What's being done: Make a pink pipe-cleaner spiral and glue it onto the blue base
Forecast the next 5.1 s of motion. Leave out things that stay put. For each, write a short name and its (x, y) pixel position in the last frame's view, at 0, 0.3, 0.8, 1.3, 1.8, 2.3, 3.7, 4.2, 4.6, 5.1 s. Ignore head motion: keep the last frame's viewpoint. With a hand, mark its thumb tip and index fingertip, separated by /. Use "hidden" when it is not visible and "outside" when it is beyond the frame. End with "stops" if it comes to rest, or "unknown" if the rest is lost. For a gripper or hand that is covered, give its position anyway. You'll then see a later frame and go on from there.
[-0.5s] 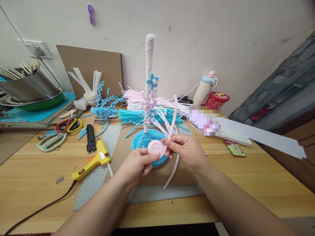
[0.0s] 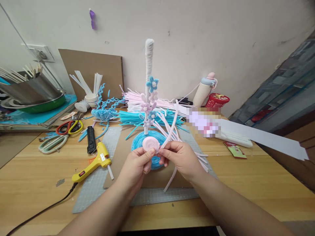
pink pipe-cleaner spiral: (151, 145) (152, 146) (154, 149) (153, 151) (152, 152) (154, 156) (152, 161) (152, 162) (156, 151) (157, 147)
left hand: (158, 148)/(156, 156) (159, 150)/(157, 157) (160, 153)/(156, 157) (158, 154)/(154, 158) (156, 156)/(152, 158) (145, 146)/(142, 142) (149, 160)/(147, 160) (154, 161)/(146, 166) (152, 153)/(147, 158) (155, 153)/(149, 155)
right hand: (157, 150)/(159, 156) (160, 147)/(161, 155) (162, 146)/(162, 158) (159, 151)/(158, 158) (157, 152)/(155, 157) (155, 155)/(155, 160) (154, 160)/(154, 165) (154, 160)/(154, 164) (158, 149)/(156, 153) (160, 146)/(159, 150)

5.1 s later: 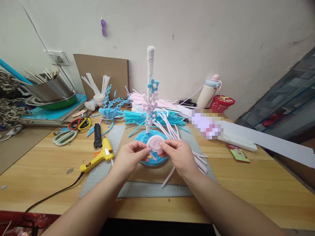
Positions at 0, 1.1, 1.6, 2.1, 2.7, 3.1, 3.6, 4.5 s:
pink pipe-cleaner spiral: (156, 144) (158, 142) (157, 143) (147, 138) (153, 138) (156, 139) (157, 141) (145, 162)
left hand: (153, 149)/(148, 151) (158, 148)/(153, 147) (160, 147)/(156, 147) (150, 142)/(148, 143) (155, 141)/(153, 146) (160, 144)/(158, 148) (162, 145)/(160, 148) (142, 165)/(147, 164)
right hand: (159, 143)/(157, 147) (161, 143)/(159, 148) (160, 143)/(158, 146) (162, 141)/(159, 138) (158, 145)/(157, 150) (160, 143)/(160, 149) (160, 144)/(160, 149) (153, 166)/(146, 163)

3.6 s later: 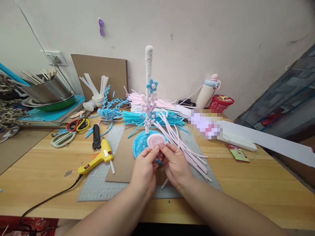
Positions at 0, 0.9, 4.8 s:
pink pipe-cleaner spiral: (157, 142) (144, 164) (145, 164)
yellow hot glue gun: (99, 157) (99, 157) (105, 200)
left hand: (161, 146)/(160, 149) (142, 167)/(146, 165) (114, 207)/(120, 198)
right hand: (160, 145)/(160, 150) (152, 167)/(145, 165) (157, 169)/(148, 165)

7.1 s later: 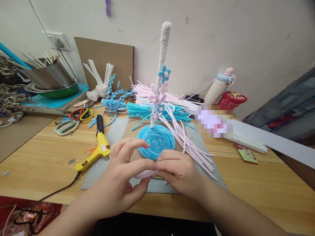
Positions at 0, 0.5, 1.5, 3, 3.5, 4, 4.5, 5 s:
pink pipe-cleaner spiral: (146, 173) (145, 172) (148, 168) (173, 205) (167, 202) (159, 197) (151, 191) (150, 188)
left hand: (143, 172)/(157, 170) (143, 172)/(154, 172) (142, 174)/(151, 163) outside/(172, 184) outside/(173, 185) unknown
right hand: (154, 172)/(150, 174) (156, 171)/(151, 171) (159, 171)/(152, 168) (168, 190)/(174, 193) (167, 185)/(170, 190) (168, 185)/(162, 188) (164, 186)/(156, 187) (162, 181)/(156, 185)

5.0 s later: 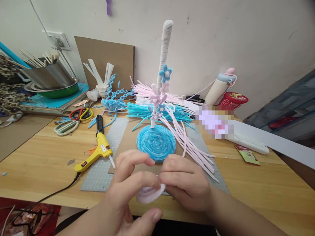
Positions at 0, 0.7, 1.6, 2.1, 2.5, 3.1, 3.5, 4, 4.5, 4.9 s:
pink pipe-cleaner spiral: (151, 191) (151, 182) (148, 176) (147, 160) (155, 157) (161, 140) (155, 140) stops
left hand: (153, 203)/(158, 191) (135, 166)/(130, 170) (145, 181)/(149, 179) (146, 156)/(134, 151) (150, 153)/(140, 149) (140, 138)/(137, 135) (138, 135)/(136, 133) (148, 143)/(151, 136) (148, 146)/(151, 137) (141, 142)/(142, 133)
right hand: (163, 184)/(156, 189) (165, 182)/(155, 181) (159, 179)/(153, 179) (151, 170)/(148, 157) (156, 155)/(159, 160) (163, 137)/(163, 133) (160, 135)/(159, 133) (164, 149)/(160, 136) (162, 149)/(157, 136) (157, 145)/(156, 128)

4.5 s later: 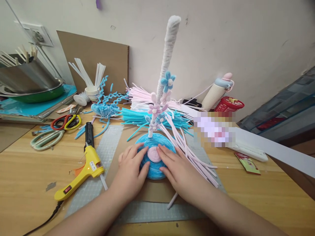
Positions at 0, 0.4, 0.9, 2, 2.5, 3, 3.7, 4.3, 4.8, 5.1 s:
left hand: (146, 161)/(149, 150) (139, 156)/(139, 146) (139, 157)/(140, 147) (133, 147)/(126, 153) (129, 144)/(130, 150) (145, 159)/(148, 152) (143, 159)/(148, 155) (144, 161)/(149, 156) (130, 151)/(132, 146) (82, 166)/(77, 157)
right hand: (163, 165)/(156, 148) (156, 159)/(155, 139) (156, 159)/(154, 139) (195, 136)/(194, 134) (184, 139)/(182, 136) (158, 160)/(156, 142) (154, 167)/(148, 150) (151, 175)/(146, 154) (148, 178)/(145, 153) (156, 165)/(154, 143)

